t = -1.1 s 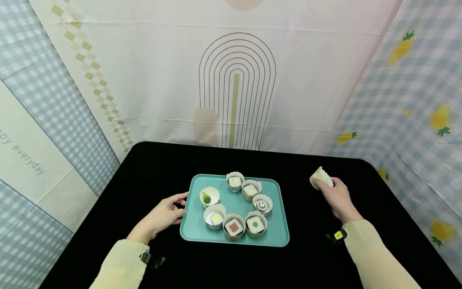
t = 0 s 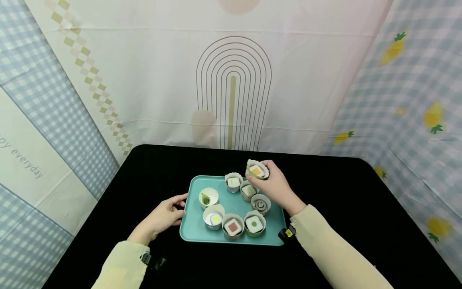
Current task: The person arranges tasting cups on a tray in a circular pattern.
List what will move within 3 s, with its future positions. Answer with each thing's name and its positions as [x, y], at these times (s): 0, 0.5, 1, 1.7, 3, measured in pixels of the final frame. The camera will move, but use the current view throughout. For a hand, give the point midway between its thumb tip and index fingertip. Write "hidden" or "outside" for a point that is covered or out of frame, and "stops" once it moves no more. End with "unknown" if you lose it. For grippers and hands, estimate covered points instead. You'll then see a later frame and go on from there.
paper tasting cup with orange-topped white square: [256, 171] [228, 175] [216, 171] [211, 174] hidden
right hand: [254, 171] [225, 174] [214, 170] [210, 172] unknown

